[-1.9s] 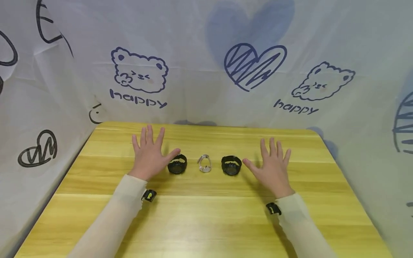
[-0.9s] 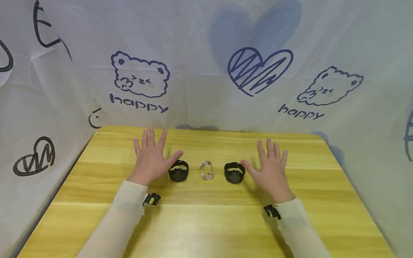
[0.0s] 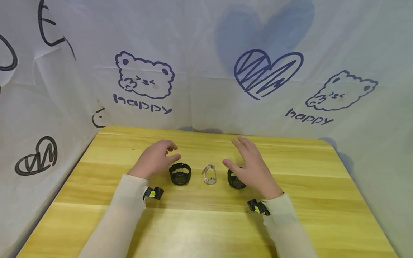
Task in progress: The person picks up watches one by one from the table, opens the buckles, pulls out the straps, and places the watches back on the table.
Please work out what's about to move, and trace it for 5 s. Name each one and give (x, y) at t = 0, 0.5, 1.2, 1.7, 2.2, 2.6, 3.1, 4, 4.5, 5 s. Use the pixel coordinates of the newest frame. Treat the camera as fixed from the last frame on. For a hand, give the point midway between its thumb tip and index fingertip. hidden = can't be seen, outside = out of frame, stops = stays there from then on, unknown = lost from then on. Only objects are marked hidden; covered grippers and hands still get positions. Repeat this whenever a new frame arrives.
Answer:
black wristwatch: (181, 174) (181, 174) (195, 162) (216, 162) (219, 168) (219, 166) (220, 172) (219, 175) (220, 164) (218, 162)
left hand: (179, 152) (173, 168) (191, 153) (214, 159) (217, 169) (215, 168) (217, 168) (215, 170) (217, 162) (218, 160)
right hand: (225, 150) (208, 160) (211, 169) (220, 164) (220, 168) (223, 169) (224, 170) (225, 171) (220, 163) (222, 159)

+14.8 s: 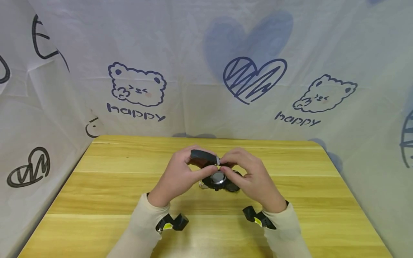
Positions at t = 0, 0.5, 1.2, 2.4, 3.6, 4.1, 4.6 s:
left hand: (216, 161) (217, 163) (212, 169) (210, 169) stops
right hand: (218, 165) (215, 167) (215, 171) (214, 173) (215, 168) stops

